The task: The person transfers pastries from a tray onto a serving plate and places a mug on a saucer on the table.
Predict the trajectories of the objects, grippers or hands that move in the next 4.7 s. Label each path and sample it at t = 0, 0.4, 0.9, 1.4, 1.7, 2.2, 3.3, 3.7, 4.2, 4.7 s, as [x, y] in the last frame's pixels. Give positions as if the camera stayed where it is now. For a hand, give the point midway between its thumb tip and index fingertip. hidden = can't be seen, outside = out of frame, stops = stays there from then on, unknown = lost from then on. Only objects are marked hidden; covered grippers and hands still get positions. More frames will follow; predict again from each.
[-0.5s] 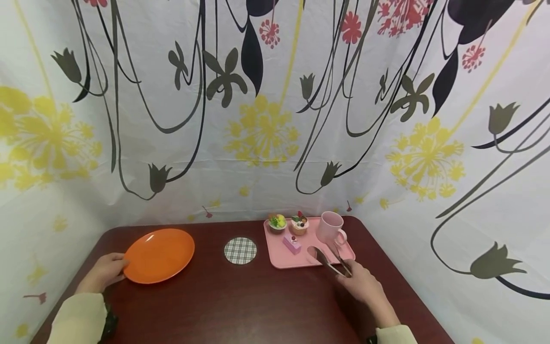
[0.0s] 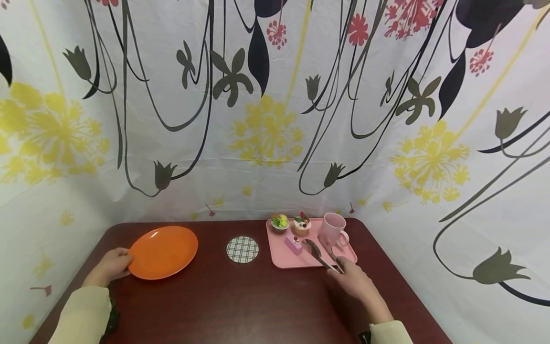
metal serving tongs: [331, 262] [323, 259] [317, 262] [315, 258] [314, 257] [310, 254] stops
right hand: [336, 268] [329, 268] [322, 271] [321, 265] [320, 263] stops

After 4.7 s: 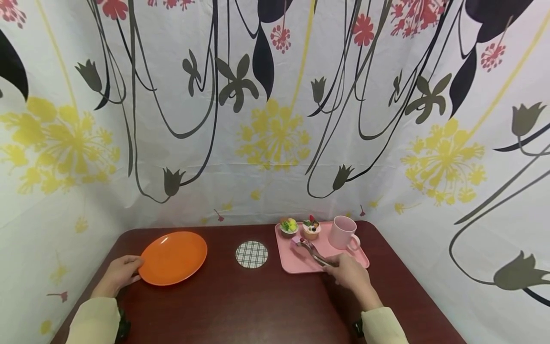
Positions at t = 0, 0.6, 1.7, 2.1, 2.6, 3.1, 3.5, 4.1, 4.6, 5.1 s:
metal serving tongs: [320, 258] [316, 255] [304, 253] [302, 250] [287, 242] [268, 237] [254, 237] [224, 234] [207, 238] [203, 242]
pink cake slice: [298, 241] [292, 238] [280, 241] [278, 238] [264, 230] [242, 225] [229, 224] [201, 225] [184, 227] [179, 235]
right hand: [328, 266] [323, 264] [314, 260] [312, 259] [296, 252] [274, 245] [260, 243] [232, 240] [215, 243] [210, 246]

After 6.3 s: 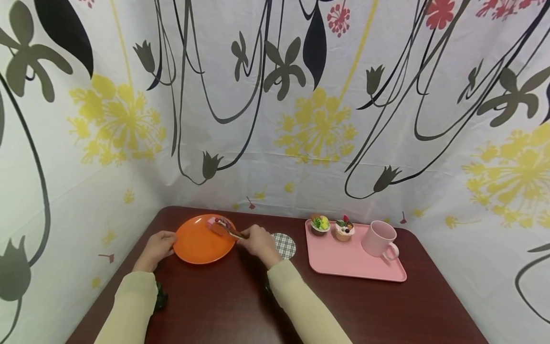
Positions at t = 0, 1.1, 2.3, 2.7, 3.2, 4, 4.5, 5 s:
metal serving tongs: [233, 232] [242, 236] [275, 252] [293, 256] [313, 256] [341, 264] [340, 260] [337, 255]
right hand: [243, 239] [250, 240] [283, 255] [300, 260] [321, 264] [348, 271] [351, 267] [350, 266]

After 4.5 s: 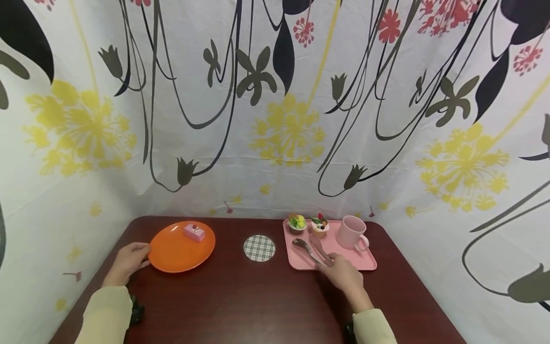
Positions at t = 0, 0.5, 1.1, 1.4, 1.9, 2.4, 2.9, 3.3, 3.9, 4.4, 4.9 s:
metal serving tongs: [316, 255] [314, 251] [311, 243] [309, 237] [308, 236] [306, 234] stops
right hand: [327, 261] [326, 260] [323, 251] [322, 246] [318, 244] [314, 237] stops

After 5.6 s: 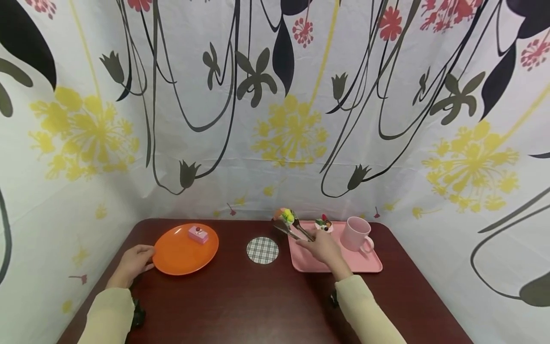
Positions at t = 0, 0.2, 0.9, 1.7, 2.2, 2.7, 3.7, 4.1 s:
metal serving tongs: [298, 233] [295, 232] [272, 229] [250, 233] [232, 239] [224, 246] [202, 243] [197, 246]
yellow and green fruit tart: [285, 218] [281, 216] [256, 213] [233, 219] [214, 225] [206, 233] [185, 232] [180, 235]
right hand: [303, 238] [300, 240] [276, 233] [255, 236] [238, 242] [229, 248] [206, 246] [202, 249]

